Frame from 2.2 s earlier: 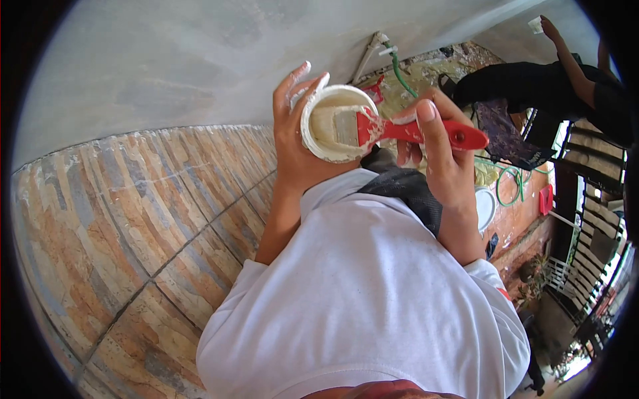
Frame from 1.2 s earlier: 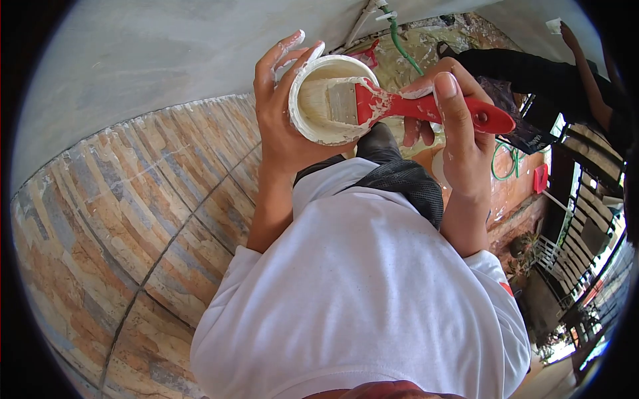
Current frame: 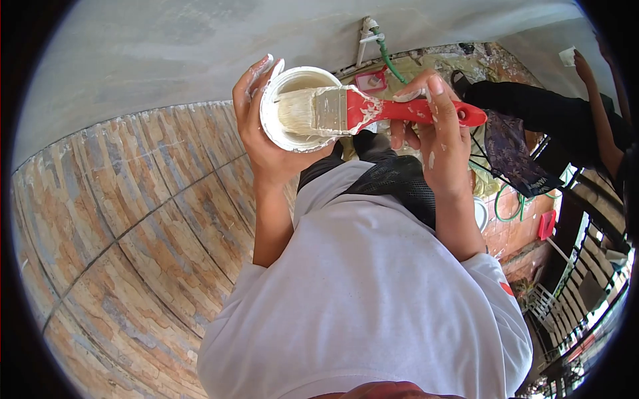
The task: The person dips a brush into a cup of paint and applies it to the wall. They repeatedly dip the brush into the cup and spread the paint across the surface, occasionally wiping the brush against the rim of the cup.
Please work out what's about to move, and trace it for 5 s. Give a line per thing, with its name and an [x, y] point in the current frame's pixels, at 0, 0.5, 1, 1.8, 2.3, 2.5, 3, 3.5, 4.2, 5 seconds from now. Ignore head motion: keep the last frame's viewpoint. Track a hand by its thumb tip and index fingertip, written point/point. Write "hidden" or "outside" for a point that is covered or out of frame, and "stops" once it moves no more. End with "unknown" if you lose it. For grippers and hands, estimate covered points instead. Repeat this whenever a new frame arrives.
white paint cup: [304, 110] [321, 102] [322, 98] [300, 79] [297, 74] [297, 74] [265, 69] [252, 82] [218, 83] [209, 94]
red-handled paintbrush: [374, 110] [379, 103] [389, 115] [376, 74] [382, 72] [381, 71] outside [329, 21] [326, 35] outside
left hand: [331, 129]/[282, 67] [346, 123]/[308, 63] [351, 122]/[303, 52] [335, 99]/[273, 39] [332, 94]/[270, 36] [333, 93]/[272, 37] [299, 79]/[245, 47] [279, 97]/[237, 55] [245, 95]/[207, 58] [237, 107]/[198, 70]
right hand: [433, 76]/[398, 97] [437, 76]/[405, 94] [450, 120]/[422, 120] [446, 53]/[420, 68] [455, 53]/[428, 64] [450, 53]/[427, 62] [430, 8]/[408, 14] [357, 26]/[346, 32] [350, 37]/[340, 42] outside/[344, 7]

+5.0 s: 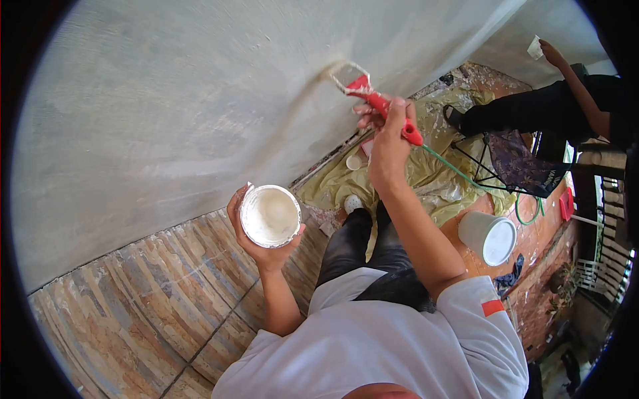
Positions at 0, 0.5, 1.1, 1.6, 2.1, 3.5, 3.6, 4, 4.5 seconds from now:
white paint cup: [270, 215] [269, 220] [261, 225] [261, 223] [265, 215] [263, 225] [261, 228] [270, 257] [273, 264]
red-handled paintbrush: [365, 94] [357, 120] [359, 125] [380, 93] [347, 109] [367, 151] [377, 176] [282, 302] [291, 294]
left hand: [303, 224]/[248, 190] [302, 227]/[247, 195] [293, 232]/[240, 203] [295, 229]/[238, 199] [300, 223]/[242, 189] [297, 232]/[237, 204] [295, 235]/[233, 212] [302, 267]/[242, 237] [304, 270]/[242, 245]
right hand: [398, 97]/[382, 106] [382, 118]/[371, 125] [378, 124]/[367, 125] [413, 104]/[393, 101] [389, 109]/[372, 120] [410, 148]/[392, 156] [435, 178]/[409, 181] [298, 312]/[313, 303] [296, 294]/[309, 288]

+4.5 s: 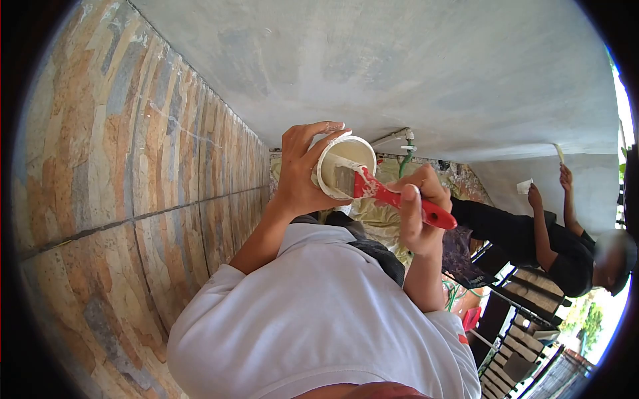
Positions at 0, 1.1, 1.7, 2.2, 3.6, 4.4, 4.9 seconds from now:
white paint cup: [345, 168] [347, 159] [347, 156] [335, 147] [302, 169] [315, 159] [325, 160]
red-handled paintbrush: [375, 190] [398, 185] [396, 179] [399, 167] hidden hidden hidden
left hand: [355, 191]/[349, 134] [357, 186]/[347, 131] [357, 179]/[345, 127] [349, 172]/[334, 121] [329, 184]/[281, 144] [337, 178]/[305, 130] [344, 183]/[319, 131]
right hand: [396, 185]/[391, 192] [435, 190]/[419, 188] [433, 187]/[419, 185] [437, 172]/[419, 179] unknown

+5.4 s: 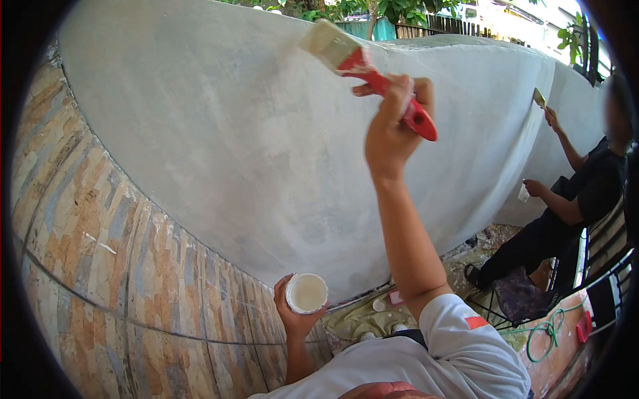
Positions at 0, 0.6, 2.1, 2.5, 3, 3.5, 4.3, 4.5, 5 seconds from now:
white paint cup: [307, 293] [303, 297] [300, 304] [303, 303] [301, 304] [304, 304] [308, 303] [308, 302] [321, 293]
red-handled paintbrush: [361, 70] [391, 93] [327, 178] [336, 28] [353, 163] [345, 128] [381, 164] [389, 188] [403, 146]
left hand: [326, 302]/[295, 278] [324, 308]/[291, 283] [321, 313]/[288, 291] [323, 312]/[288, 290] [322, 312]/[285, 291] [325, 313]/[287, 292] [329, 313]/[292, 290] [329, 310]/[292, 287] [342, 301]/[305, 280]
right hand: [398, 73]/[391, 89] [398, 115]/[408, 120] [343, 193]/[351, 186] [346, 56]/[361, 47] [370, 181]/[372, 175] [361, 158]/[363, 154] [393, 187]/[398, 185] [402, 205]/[407, 201] [415, 174]/[419, 169]

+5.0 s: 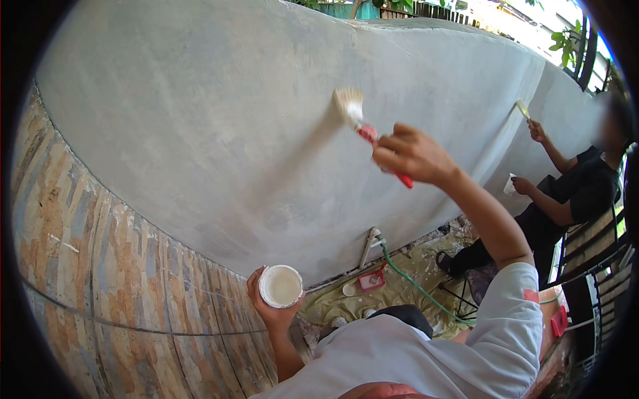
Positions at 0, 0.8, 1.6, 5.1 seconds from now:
white paint cup: [281, 285] [296, 283] [264, 308] hidden
red-handled paintbrush: [367, 133] outside [125, 123] hidden
left hand: [303, 294]/[263, 271] [316, 288]/[279, 273] [287, 313]/[243, 301] unknown
right hand: [380, 164]/[384, 159] outside [150, 134]/[134, 121] unknown

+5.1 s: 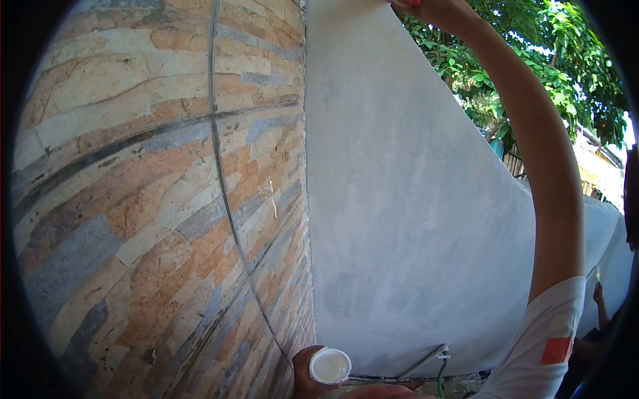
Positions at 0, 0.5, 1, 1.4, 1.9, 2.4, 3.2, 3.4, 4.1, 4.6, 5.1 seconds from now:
white paint cup: hidden hidden hidden [375, 361] [400, 354] [399, 357] [405, 359] [413, 359] [410, 361] [410, 363] [401, 365]
red-handled paintbrush: [403, 3] [404, 82] [412, 255] [434, 327] [435, 344] [432, 351] [437, 353] [430, 355] [436, 350] [431, 351] [422, 354]
right hand: [395, 4]/[402, 1] [415, 105]/[419, 98] [422, 265]/[429, 265] [459, 315]/[450, 324] [458, 331]/[453, 339] [450, 339]/[448, 346] [447, 342]/[448, 347] [434, 348]/[437, 352] [451, 332]/[448, 342] [447, 334]/[441, 342] [436, 333]/[432, 344]

